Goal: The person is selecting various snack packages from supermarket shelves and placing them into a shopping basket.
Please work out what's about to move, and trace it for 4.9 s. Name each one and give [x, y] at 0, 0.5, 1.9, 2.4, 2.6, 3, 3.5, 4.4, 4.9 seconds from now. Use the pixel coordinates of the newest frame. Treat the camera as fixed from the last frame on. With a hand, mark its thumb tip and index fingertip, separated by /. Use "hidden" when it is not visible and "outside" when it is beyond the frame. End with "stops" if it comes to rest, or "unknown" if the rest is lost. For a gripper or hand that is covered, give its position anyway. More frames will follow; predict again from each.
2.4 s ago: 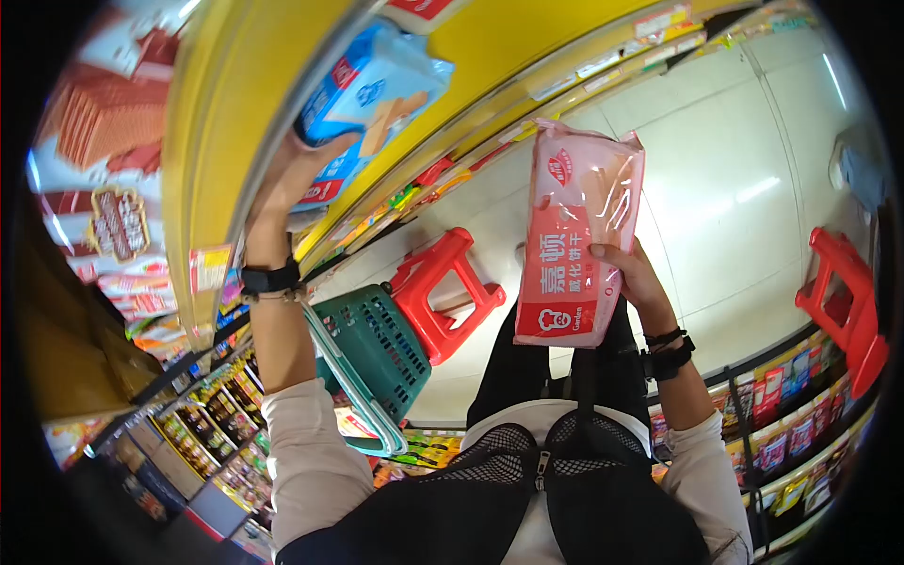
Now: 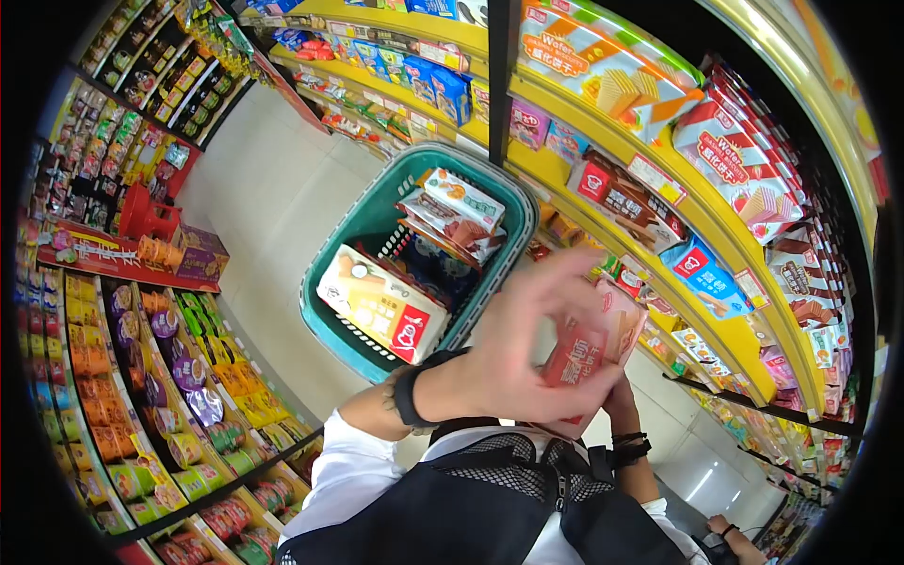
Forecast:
pink Garden wafer pack: hidden [561, 350] [621, 394] [638, 398] [631, 399] [629, 396] [638, 393] [575, 342] [576, 346]
left hand: [603, 380]/[594, 256] [420, 252]/[444, 233] [609, 332]/[609, 335] [633, 363]/[629, 360] [630, 364]/[623, 362] [622, 371]/[616, 367] [628, 371]/[622, 365] [368, 291]/[377, 257] [362, 300]/[383, 266]

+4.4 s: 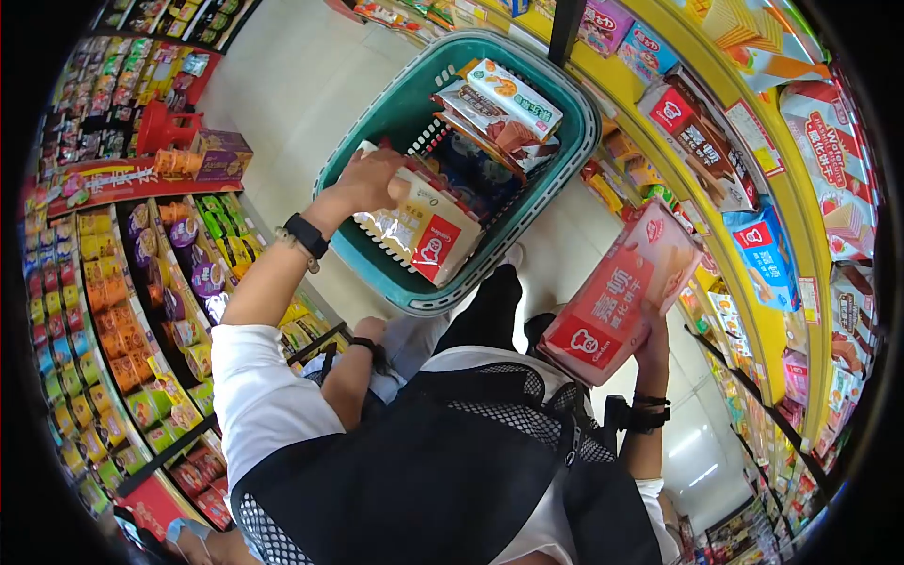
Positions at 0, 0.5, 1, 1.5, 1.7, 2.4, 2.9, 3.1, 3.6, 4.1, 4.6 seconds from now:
pink Garden wafer pack: [621, 292] [623, 299] [662, 326] [696, 350] [709, 361] [710, 372] [704, 392] [716, 394] [681, 424] [704, 435] [715, 447]
yellow coconut Garden wafer pack: [412, 216] [404, 221] [420, 192] [622, 261] [665, 300] [680, 326] [657, 332] [668, 360] [705, 375] [743, 414] [757, 396]
left hand: [391, 199]/[405, 160] [384, 208]/[412, 168] [388, 203]/[390, 164] [622, 294]/[618, 247] [677, 333]/[671, 298] [680, 340]/[668, 312] [643, 340]/[652, 294] [677, 372]/[691, 329] [723, 398]/[731, 368] [776, 382]/[761, 398] [763, 397]/[766, 383]
right hand: [647, 305]/[640, 286] [643, 313]/[639, 291] [672, 346]/[672, 320] [702, 378]/[703, 340] [711, 391]/[709, 353] [710, 403]/[712, 364] [704, 415]/[718, 377] [713, 429]/[733, 380] [678, 455]/[688, 416] [700, 455]/[712, 420] [709, 465]/[711, 445]

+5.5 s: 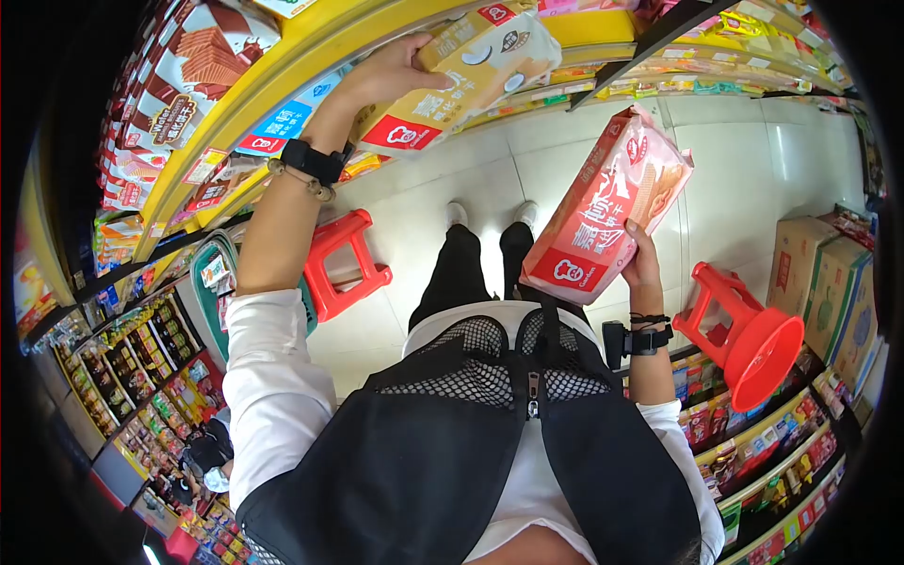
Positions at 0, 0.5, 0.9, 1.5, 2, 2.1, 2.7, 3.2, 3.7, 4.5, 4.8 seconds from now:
pink Garden wafer pack: [607, 206] [605, 189] [610, 179] [609, 180] [608, 180] [609, 178] [598, 175] [581, 184] [526, 188] [427, 208] [393, 222]
yellow coconut Garden wafer pack: [459, 78] [473, 32] [451, 45] [443, 50] stops
blue Garden wafer pack: [290, 117] [290, 117] [290, 117] [290, 117] [290, 117] [290, 117] [290, 117] [290, 117] [308, 118] [301, 126] [296, 117]
left hand: [447, 87]/[449, 63] [437, 48]/[424, 19] [428, 35]/[419, 15] [430, 44]/[423, 25] [435, 49]/[429, 30] [432, 53]/[427, 35] unknown
right hand: [630, 221]/[615, 205] [624, 204]/[613, 185] [628, 192]/[618, 175] [623, 193]/[615, 176] [624, 191]/[614, 177] [623, 189]/[614, 175] [613, 186]/[605, 171] [597, 198]/[590, 180] [543, 198]/[541, 178] [429, 220]/[441, 195] [415, 231]/[419, 209]

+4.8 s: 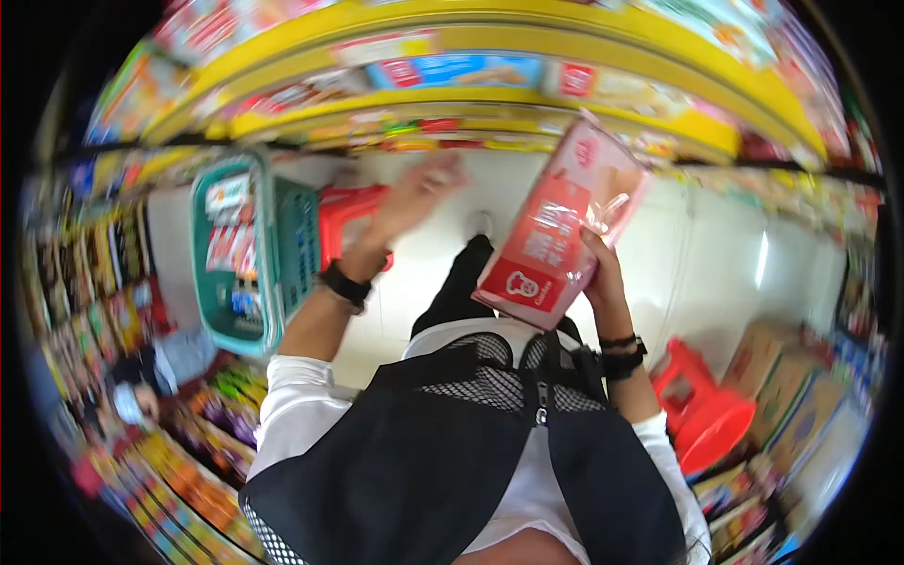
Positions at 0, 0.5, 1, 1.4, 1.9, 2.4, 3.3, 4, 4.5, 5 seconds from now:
pink Garden wafer pack: [564, 222] [429, 261] [349, 251] [395, 240] [504, 221] [569, 253] [620, 260] [629, 251] [630, 247] [626, 243]
yellow coconut Garden wafer pack: [619, 92] [619, 92] [619, 92] [619, 92] [619, 92] [643, 94] [633, 109] [627, 87] [614, 87] [626, 94]
left hand: [491, 204]/[489, 194] [420, 305]/[427, 281] [332, 277]/[342, 264] [372, 265]/[383, 253] [452, 167]/[452, 148] [636, 92]/[646, 65] [626, 124]/[642, 103] [619, 79]/[623, 49] [619, 79]/[615, 41] [607, 183]/[603, 159]
right hand: [597, 241]/[588, 221] [446, 269]/[442, 251] [346, 258]/[357, 240] [403, 239]/[406, 224] [521, 222]/[513, 214] [582, 262]/[574, 253] [633, 267]/[620, 260] [643, 259]/[630, 251] [647, 255]/[632, 246] [645, 253]/[629, 242]

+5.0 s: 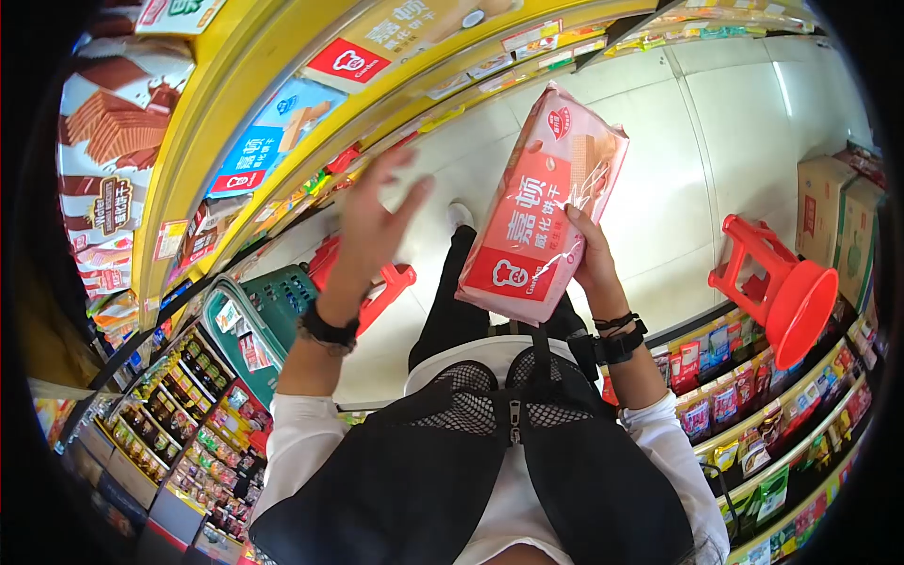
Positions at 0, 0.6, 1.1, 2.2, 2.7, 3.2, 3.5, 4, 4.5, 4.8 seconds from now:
pink Garden wafer pack: [542, 206] [479, 237] [436, 259] [328, 299] [312, 314] [261, 334] [254, 332] [257, 327] [277, 312] [278, 314]
left hand: [429, 184]/[412, 153] [435, 277]/[435, 237] [400, 319]/[402, 266] [315, 335]/[324, 300] [301, 349]/[310, 317] [256, 358]/[266, 326] [249, 361]/[256, 332] [253, 349]/[260, 322] [268, 337]/[277, 306] [267, 342]/[280, 311]
right hand: [572, 208]/[552, 197] [498, 256]/[500, 222] [477, 270]/[481, 229] [339, 300]/[344, 276] [320, 307]/[324, 283] [254, 334]/[264, 314] [258, 335]/[265, 319] [255, 339]/[262, 319] [278, 320]/[287, 299] [282, 319]/[290, 300]

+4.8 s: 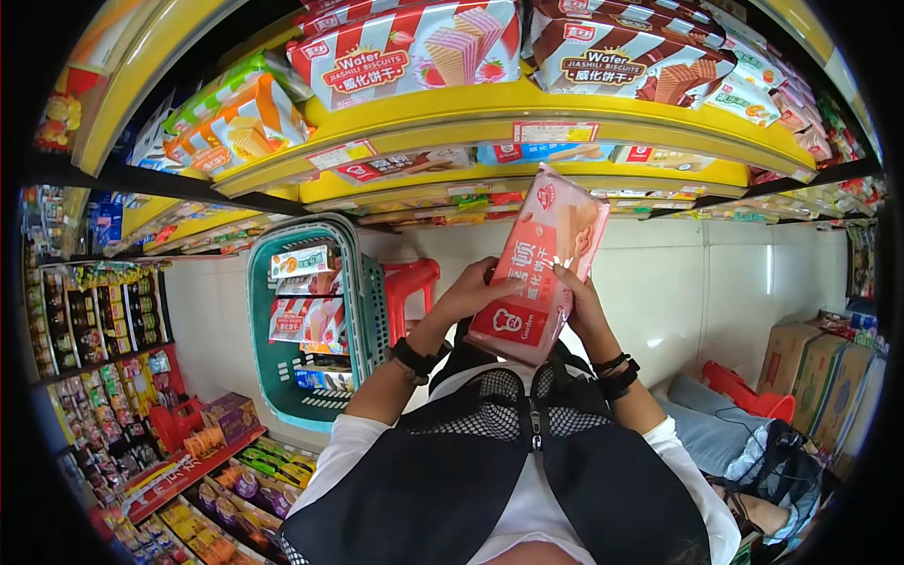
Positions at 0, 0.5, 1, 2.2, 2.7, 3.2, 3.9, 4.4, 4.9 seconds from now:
pink Garden wafer pack: [538, 266] [499, 272] [454, 271] [324, 249] [322, 247] [327, 257] [341, 255] [383, 261] [451, 272]
left hand: [522, 283]/[514, 268] [482, 292]/[479, 275] [328, 268]/[319, 237] [296, 259]/[313, 225] [288, 257]/[308, 228] [291, 262]/[313, 239] [306, 266]/[326, 243] [345, 273]/[361, 251] [420, 276]/[430, 257]
right hand: [560, 268]/[550, 261] [524, 274]/[515, 263] [476, 277]/[475, 258] [354, 261]/[357, 241] [358, 266]/[362, 238] [359, 273]/[362, 242] [367, 280]/[364, 259] [401, 292]/[396, 276] [464, 306]/[459, 290]

